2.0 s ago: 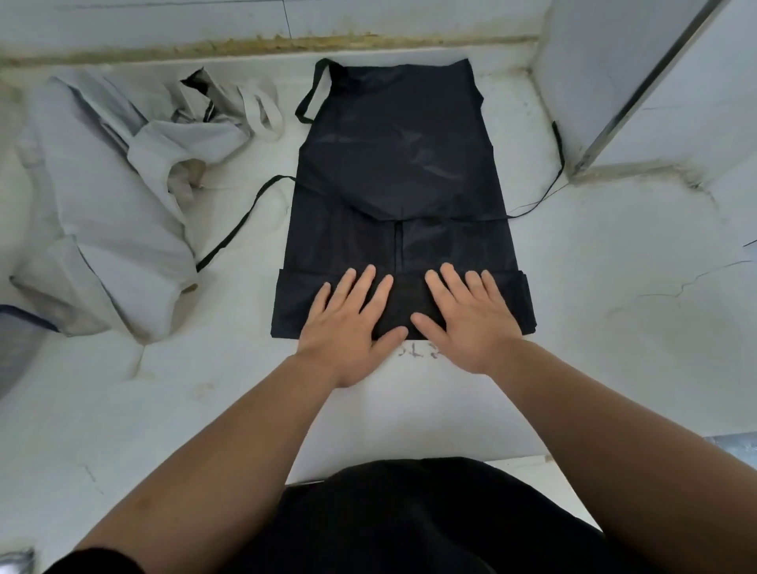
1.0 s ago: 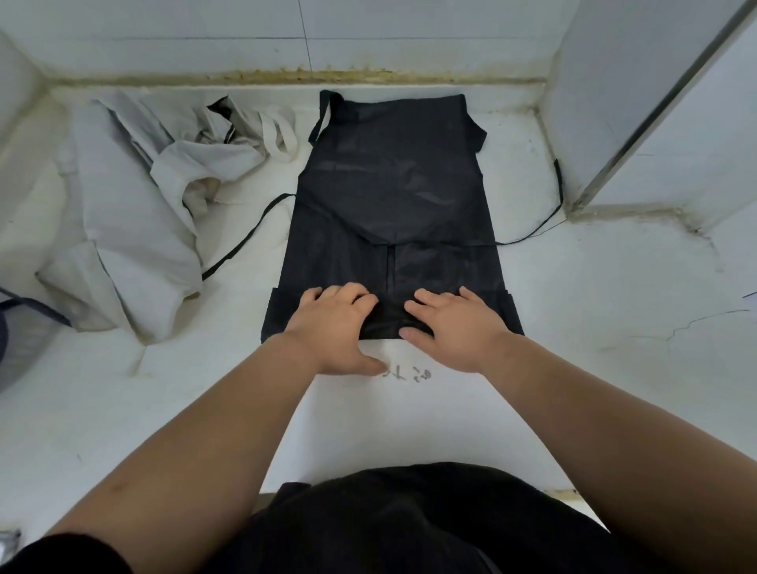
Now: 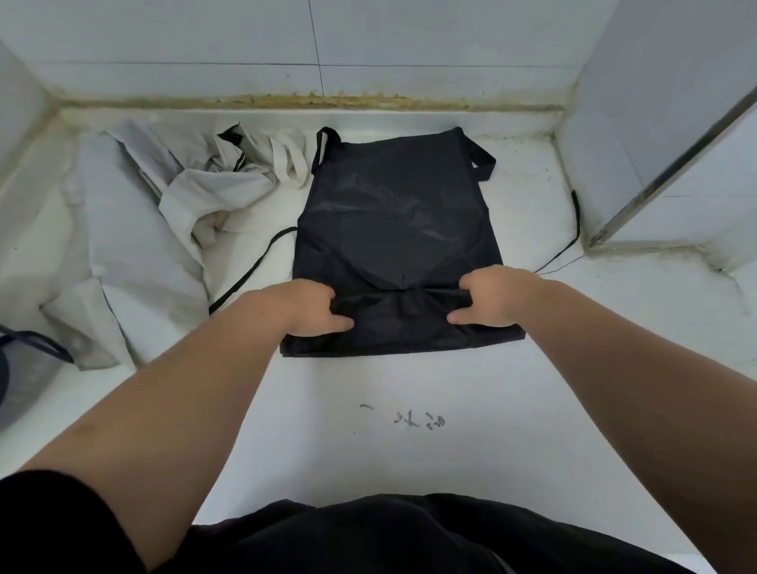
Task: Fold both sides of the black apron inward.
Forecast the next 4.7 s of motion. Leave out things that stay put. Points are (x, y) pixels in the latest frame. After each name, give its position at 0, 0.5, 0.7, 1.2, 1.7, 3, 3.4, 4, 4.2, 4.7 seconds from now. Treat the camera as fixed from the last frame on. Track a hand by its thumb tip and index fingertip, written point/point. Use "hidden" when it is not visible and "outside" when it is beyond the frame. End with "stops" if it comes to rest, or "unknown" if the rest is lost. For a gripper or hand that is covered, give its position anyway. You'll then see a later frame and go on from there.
black apron with gold print: (399, 246) (403, 247) (401, 246) (401, 247) (400, 248) (402, 223) (401, 213) (404, 214) (405, 230) (411, 263)
left hand: (351, 319)/(327, 311) (371, 336)/(361, 290) (340, 319)/(342, 291) (366, 303)/(349, 287) (314, 279)/(297, 278) (359, 279)/(346, 285) (390, 282)/(403, 243) (401, 297)/(386, 244) (401, 307)/(388, 262) (296, 298)/(313, 275)
right hand: (446, 313)/(464, 299) (421, 321)/(429, 287) (447, 297)/(447, 274) (439, 290)/(447, 277) (479, 290)/(462, 276) (465, 276)/(463, 274) (430, 262)/(431, 232) (412, 294)/(429, 238) (414, 308)/(430, 253) (398, 344)/(431, 293)

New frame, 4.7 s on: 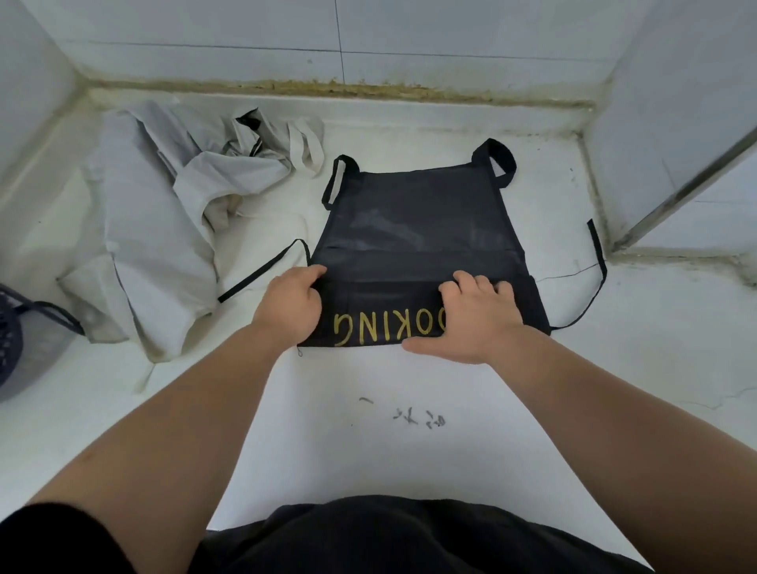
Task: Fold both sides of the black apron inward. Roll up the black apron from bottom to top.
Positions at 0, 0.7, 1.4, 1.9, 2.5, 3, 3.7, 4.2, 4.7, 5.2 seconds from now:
black apron with gold print: (421, 258) (418, 262) (420, 256) (418, 260) (426, 263) (429, 256) (435, 259) (438, 252) (438, 258) (441, 279)
left hand: (303, 286)/(322, 264) (315, 281)/(319, 278) (248, 294)/(266, 279) (430, 336)/(430, 283) (485, 331)/(496, 299) (451, 351)/(437, 284) (415, 282)/(388, 295) (418, 278)/(427, 244) (417, 315)/(422, 276) (412, 273)/(389, 268)
right hand: (402, 339)/(440, 290) (361, 306)/(371, 284) (362, 296)/(367, 264) (488, 313)/(478, 278) (577, 296)/(562, 299) (450, 352)/(449, 282) (492, 284)/(510, 293) (453, 278)/(446, 244) (443, 303)/(455, 276) (479, 278)/(484, 261)

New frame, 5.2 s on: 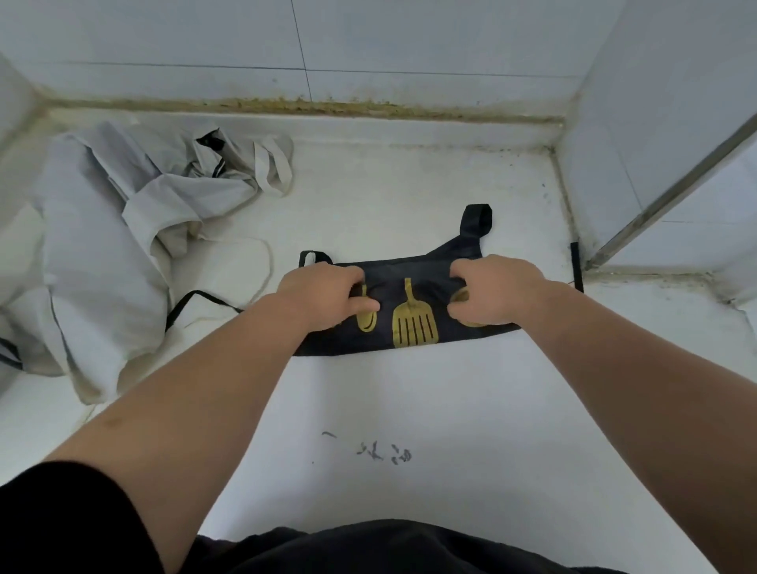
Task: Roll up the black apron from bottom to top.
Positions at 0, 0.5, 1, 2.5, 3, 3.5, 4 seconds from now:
black apron with gold print: (409, 302) (414, 308) (410, 316) (406, 320) (411, 327) (413, 329) (414, 322)
left hand: (379, 296)/(357, 291) (382, 300)/(381, 277) (370, 297)/(350, 282) (383, 332)/(388, 313) (408, 358)/(390, 302) (410, 365)/(397, 298) (393, 377)/(405, 312)
right hand: (448, 300)/(454, 282) (443, 287)/(452, 280) (444, 297)/(457, 268) (418, 326)/(422, 301) (419, 335)/(447, 312) (454, 314)/(457, 312) (424, 364)/(433, 329)

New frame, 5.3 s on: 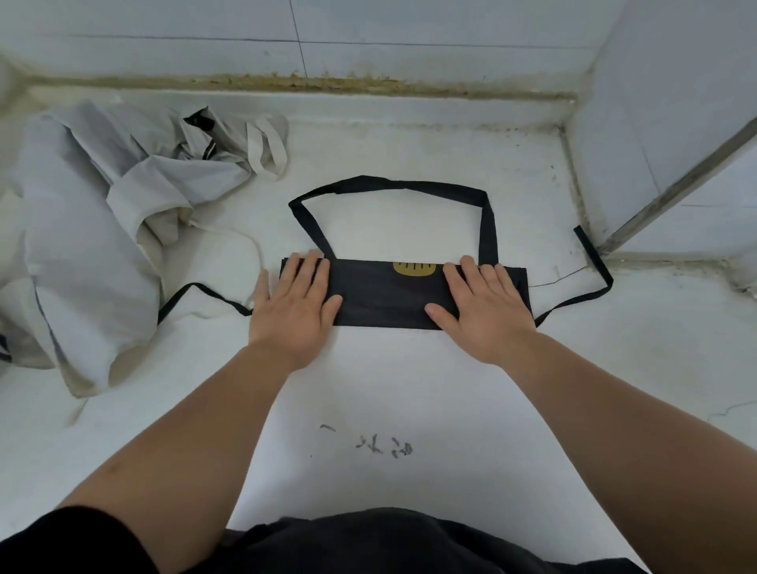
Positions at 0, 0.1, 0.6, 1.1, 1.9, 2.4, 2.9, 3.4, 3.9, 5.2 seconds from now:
black apron with gold print: (396, 292) (396, 292) (396, 287) (411, 292) (428, 291) (404, 291) (404, 287) (412, 295) (408, 297) (401, 303)
left hand: (333, 292)/(322, 256) (316, 286)/(297, 255) (318, 268)/(294, 284) (340, 306)/(362, 262) (386, 307)/(373, 260) (382, 296)/(377, 286) (405, 303)/(400, 303) (413, 294)/(408, 307) (401, 266)/(410, 276) (404, 266)/(399, 292)
right hand: (431, 301)/(446, 260) (432, 301)/(447, 260) (422, 301)/(414, 271) (423, 301)/(414, 271) (501, 280)/(521, 306) (440, 296)/(433, 276) (415, 297)/(407, 292) (415, 273)/(424, 293) (437, 246)/(426, 261) (410, 270)/(393, 291)

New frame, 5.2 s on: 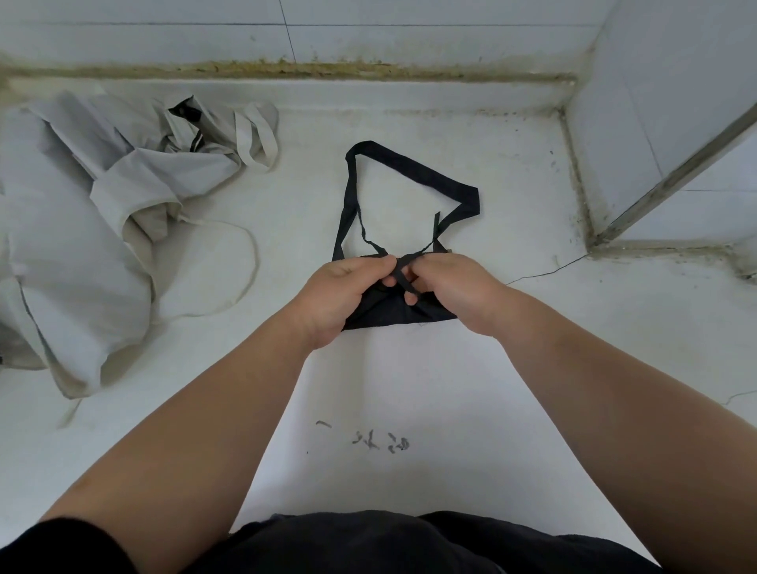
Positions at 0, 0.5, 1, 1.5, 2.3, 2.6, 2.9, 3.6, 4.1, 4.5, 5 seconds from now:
black apron with gold print: (396, 296) (387, 296) (396, 289) (403, 286) (393, 282) (376, 272) (367, 254) (394, 274) (393, 275) (398, 271) (389, 276)
left hand: (398, 258)/(394, 285) (392, 262)/(400, 270) (387, 252)/(389, 265) (348, 259)/(349, 285) (338, 267)/(330, 288) (325, 262)/(333, 261) (315, 257)/(314, 255) (330, 254)/(342, 261) (377, 269)/(336, 279) (384, 291)/(364, 275) (367, 261)/(362, 284)
right hand: (405, 263)/(388, 284) (391, 274)/(403, 287) (414, 257)/(421, 242) (462, 268)/(458, 267) (456, 275)/(437, 277) (438, 267)/(429, 263) (407, 266)/(423, 243) (442, 254)/(464, 277) (393, 275)/(430, 262) (402, 288)/(419, 280) (406, 265)/(408, 230)

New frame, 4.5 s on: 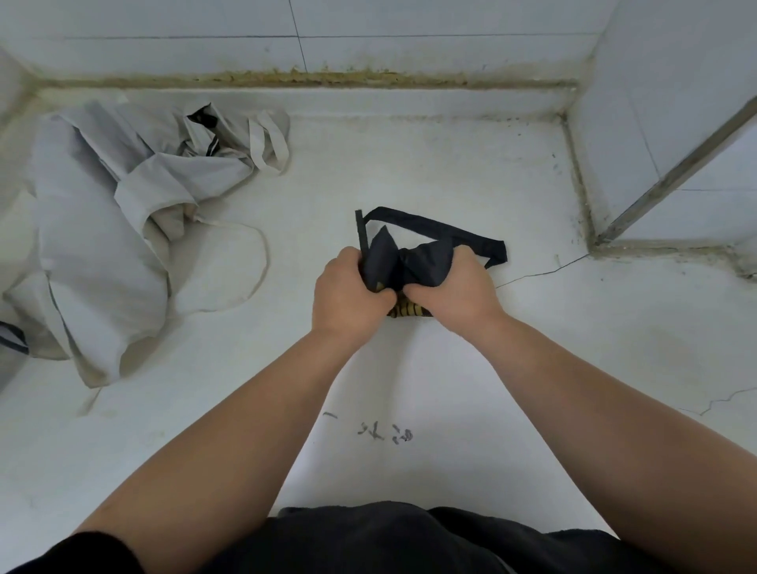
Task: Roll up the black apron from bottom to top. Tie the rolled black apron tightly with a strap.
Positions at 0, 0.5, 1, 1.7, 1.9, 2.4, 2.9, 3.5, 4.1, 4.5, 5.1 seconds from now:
black apron with gold print: (403, 269) (395, 273) (393, 269) (391, 292) (390, 302) (394, 306) (394, 306) (391, 307) (388, 312) (386, 308) (380, 316)
left hand: (389, 287)/(370, 272) (374, 258)/(369, 280) (360, 243)/(354, 286) (374, 261)/(393, 250) (383, 269)/(381, 243) (388, 270)/(386, 271) (390, 272)/(394, 273) (386, 269)/(390, 271) (383, 270)/(387, 275) (378, 265)/(380, 270) (375, 266)/(382, 276)
right hand: (407, 286)/(424, 277) (411, 262)/(413, 229) (413, 249)/(404, 244) (397, 254)/(386, 250) (396, 260)/(383, 256) (391, 257)/(393, 267) (392, 261)/(399, 288) (398, 277)/(373, 278) (398, 282)/(386, 283) (386, 276)/(410, 301) (380, 270)/(381, 257)

